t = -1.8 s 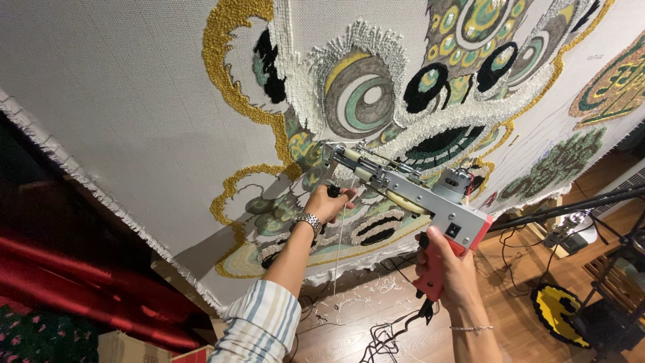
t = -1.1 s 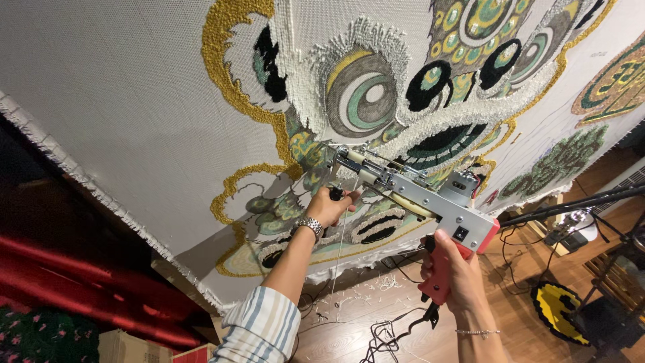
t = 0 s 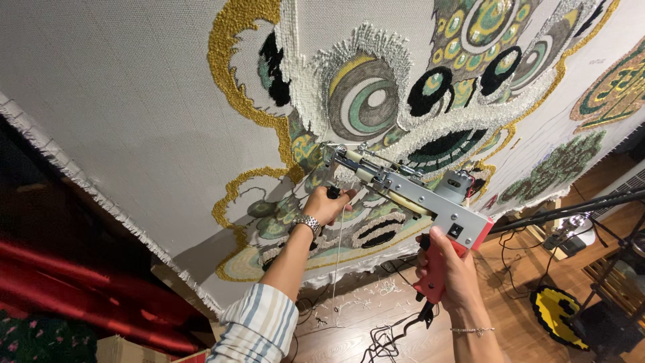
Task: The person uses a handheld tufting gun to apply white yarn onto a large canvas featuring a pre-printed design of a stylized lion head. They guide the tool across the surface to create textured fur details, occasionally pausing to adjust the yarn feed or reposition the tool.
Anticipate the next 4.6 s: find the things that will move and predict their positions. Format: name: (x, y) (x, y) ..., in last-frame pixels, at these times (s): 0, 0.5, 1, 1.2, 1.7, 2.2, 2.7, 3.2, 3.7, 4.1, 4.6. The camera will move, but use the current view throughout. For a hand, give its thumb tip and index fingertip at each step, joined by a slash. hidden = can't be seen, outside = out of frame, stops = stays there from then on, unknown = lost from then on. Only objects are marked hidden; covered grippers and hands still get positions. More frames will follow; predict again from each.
red and silver tufting gun: (422, 200) (399, 188) (390, 186) (392, 185) (392, 187) (388, 187) (388, 186) (391, 182) stops
white yarn strand: (339, 247) (328, 236) (340, 228) (342, 227) (354, 218) (356, 220) (364, 215) (361, 211) (339, 222) (356, 207) (360, 217)
left hand: (355, 191)/(344, 204) (339, 180)/(331, 190) (336, 175)/(322, 190) (335, 173)/(324, 186) (340, 168)/(327, 181) (335, 164)/(324, 180) (336, 163)/(319, 172) (333, 161)/(318, 171) (335, 157)/(320, 168) (335, 154)/(320, 163) (336, 151)/(321, 165)
right hand: (434, 231)/(424, 241) (407, 221)/(396, 228) (389, 223)/(382, 230) (388, 223)/(380, 228) (386, 221)/(388, 227) (380, 223)/(380, 226) (381, 222)/(382, 227) (383, 217)/(383, 220) (385, 218)/(386, 219) (387, 213)/(389, 220) (387, 212)/(391, 215)

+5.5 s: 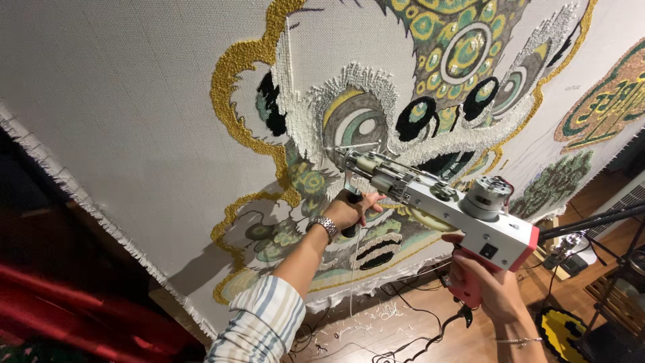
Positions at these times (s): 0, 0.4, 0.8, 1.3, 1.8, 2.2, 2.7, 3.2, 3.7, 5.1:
red and silver tufting gun: (443, 210) (433, 220) (419, 222) (417, 223) (412, 222) (401, 215) (386, 208) stops
white yarn strand: (356, 257) (357, 268) (343, 274) (337, 275) (336, 276) (336, 269) (338, 254) (361, 247) (364, 228) (370, 247)
left hand: (376, 195)/(381, 204) (367, 209)/(366, 212) (350, 226)/(348, 234) (345, 233)/(341, 236) (345, 229)/(337, 231) (342, 218)/(332, 218) (326, 200)/(311, 205) (328, 193)/(315, 205) (329, 188)/(315, 199) (330, 181)/(313, 189)
right hand: (457, 257)/(448, 240) (447, 263)/(439, 256) (432, 265)/(428, 264) (426, 265)/(417, 258) (421, 262)/(417, 260) (404, 251)/(401, 250) (382, 244)/(380, 252) (381, 242)/(380, 247) (382, 241)/(384, 248) (381, 238)/(385, 238)

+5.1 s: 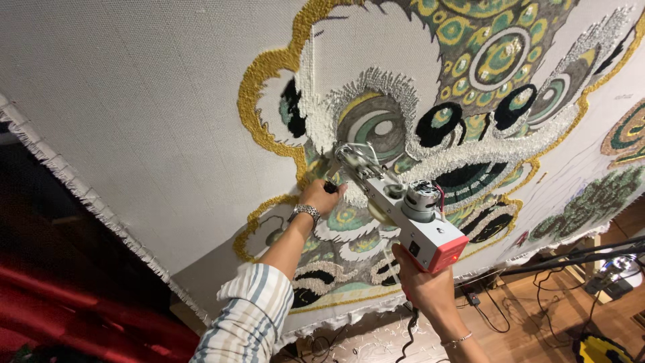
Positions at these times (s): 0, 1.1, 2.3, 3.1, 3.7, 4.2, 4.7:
red and silver tufting gun: (401, 217) (456, 215) (465, 231) (437, 202) (348, 224) (343, 262) (381, 248)
white yarn strand: (386, 257) (408, 261) (398, 287) (420, 269) (350, 263) (508, 26) (498, 224)
left hand: (347, 188)/(330, 194) (398, 209)/(397, 210) (397, 228)/(399, 230) (372, 217)/(373, 224) (296, 242)/(300, 245) (298, 274)/(296, 279) (330, 270)/(332, 264)
right hand: (397, 248)/(402, 249) (474, 264)/(465, 254) (487, 277)/(468, 272) (459, 305)/(460, 299) (566, 174)/(558, 171) outside/(522, 5) (522, 174)/(509, 168)

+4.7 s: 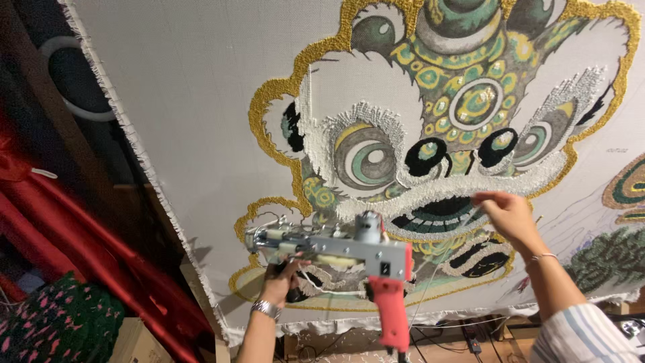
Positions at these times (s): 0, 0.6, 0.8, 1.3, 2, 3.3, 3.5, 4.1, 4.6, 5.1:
red and silver tufting gun: (345, 251) (418, 241) (428, 248) (427, 244) (415, 252) (393, 240) (392, 239) (375, 227) (363, 230) (363, 228)
white yarn strand: (448, 247) (365, 274) (367, 283) (356, 292) (330, 287) (324, 270) (322, 271) (322, 259) (323, 257) (330, 251)
left hand: (296, 259)/(301, 256) (353, 243)/(355, 244) (366, 244)/(364, 249) (359, 245)/(363, 247) (351, 250)/(350, 252) (346, 229)/(339, 238) (343, 229)/(338, 239) (331, 220)/(322, 224) (312, 212)/(306, 211) (311, 209)/(306, 207)
right hand: (481, 208)/(473, 202) (465, 261)/(432, 269) (472, 273)/(442, 286) (457, 288)/(435, 277) (428, 288)/(416, 283) (396, 275)/(390, 273) (393, 272)/(388, 271) (367, 255)/(371, 255) (348, 258)/(346, 260) (347, 257)/(348, 261)

